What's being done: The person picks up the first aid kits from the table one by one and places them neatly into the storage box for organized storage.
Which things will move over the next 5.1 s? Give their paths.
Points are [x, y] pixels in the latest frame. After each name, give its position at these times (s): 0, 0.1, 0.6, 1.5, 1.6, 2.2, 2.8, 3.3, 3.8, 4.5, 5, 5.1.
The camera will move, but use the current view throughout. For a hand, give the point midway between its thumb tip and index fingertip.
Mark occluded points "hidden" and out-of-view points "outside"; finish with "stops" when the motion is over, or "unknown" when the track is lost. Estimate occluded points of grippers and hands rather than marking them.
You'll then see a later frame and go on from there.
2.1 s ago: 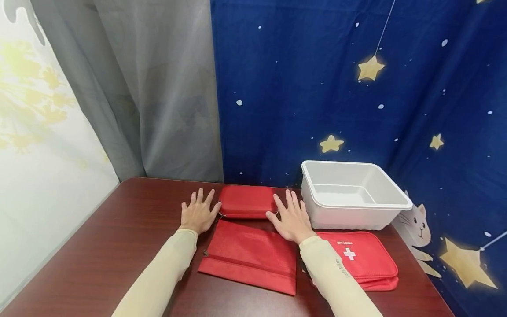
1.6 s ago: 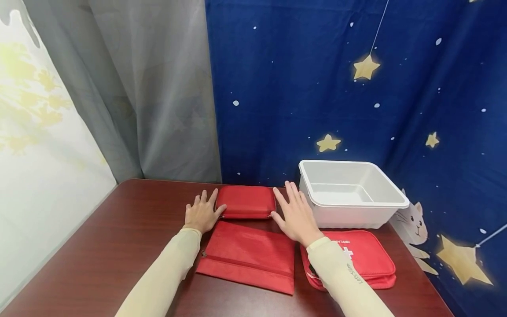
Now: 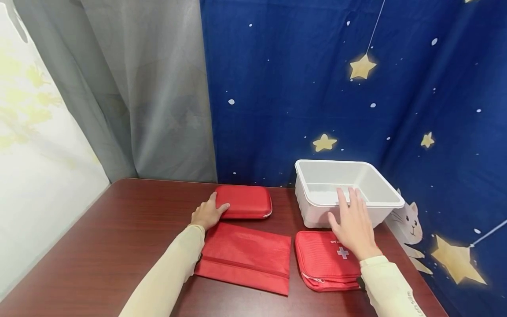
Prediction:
red hard-shell zip case: [243, 201] [243, 201] [243, 201] [242, 201] [242, 201] [245, 199] [248, 194] [254, 183] [259, 175] [275, 166] [290, 168] [292, 169]
left hand: [217, 198] [216, 198] [215, 199] [218, 207] [219, 205] [218, 199] [221, 194] [226, 184] [228, 176] [243, 166] [258, 167] [260, 167]
right hand: [332, 202] [335, 202] [351, 204] [364, 206] stops

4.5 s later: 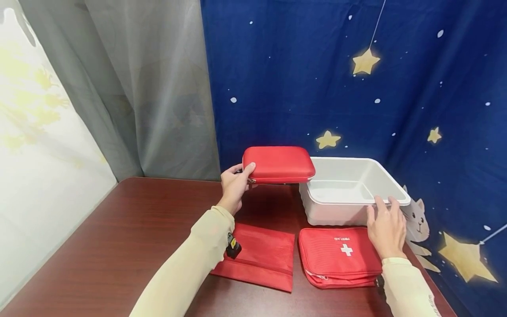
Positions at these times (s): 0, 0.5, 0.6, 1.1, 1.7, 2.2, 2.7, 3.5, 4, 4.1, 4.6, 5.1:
red hard-shell zip case: [278, 164] [292, 166] [295, 167] [304, 166] [309, 169] [313, 173] [319, 177] [323, 179] [338, 193] stops
left hand: [246, 164] [260, 165] [262, 165] [273, 164] [279, 167] [284, 169] [290, 171] [297, 171] [289, 176] [287, 175] [276, 177] [255, 182]

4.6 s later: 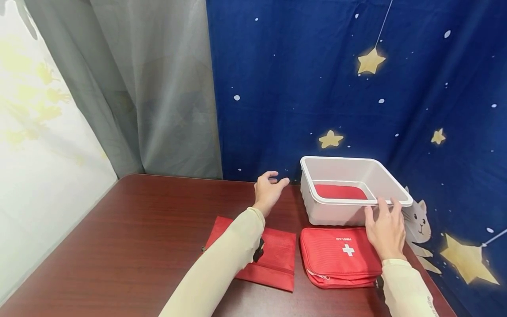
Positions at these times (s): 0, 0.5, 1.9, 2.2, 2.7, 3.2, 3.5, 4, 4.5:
left hand: [279, 176] [257, 180] [228, 193] [223, 198] [221, 205] [226, 214] [226, 221] [225, 226] [224, 228]

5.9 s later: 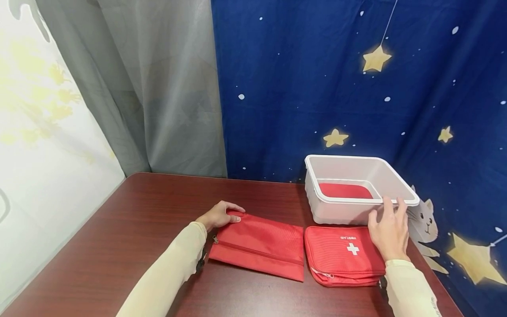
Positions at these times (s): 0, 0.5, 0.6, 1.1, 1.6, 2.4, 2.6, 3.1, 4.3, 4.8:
flat red zipper pouch: [259, 245] [261, 241] [260, 240] [257, 223] [259, 212] [262, 198] [268, 191] [287, 184] [313, 179] [321, 180]
left hand: [237, 217] [238, 212] [237, 210] [230, 199] [228, 191] [229, 178] [233, 174] [247, 168] [274, 160] [282, 160]

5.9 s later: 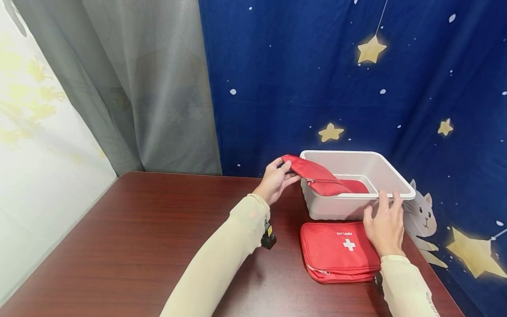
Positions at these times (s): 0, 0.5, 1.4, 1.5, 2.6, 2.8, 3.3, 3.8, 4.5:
flat red zipper pouch: [322, 178] [325, 177] [332, 177] [333, 177] [344, 184] stops
left hand: [286, 159] [291, 162] [309, 178] [310, 179] [290, 186] [290, 189] [291, 195] [293, 203] [299, 216]

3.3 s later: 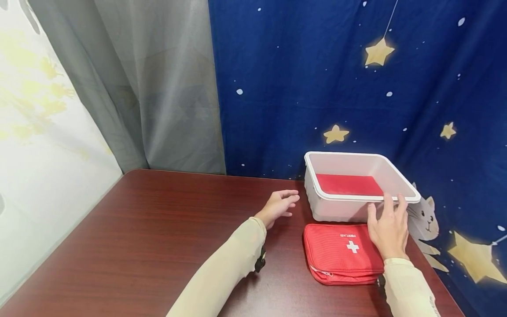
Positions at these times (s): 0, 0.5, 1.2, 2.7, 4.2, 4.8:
red first aid bag with white cross: [349, 253] [349, 253] [349, 253] [349, 253] [337, 249] [319, 247]
left hand: [295, 195] [297, 204] [303, 217] [305, 236] [294, 223] [279, 217]

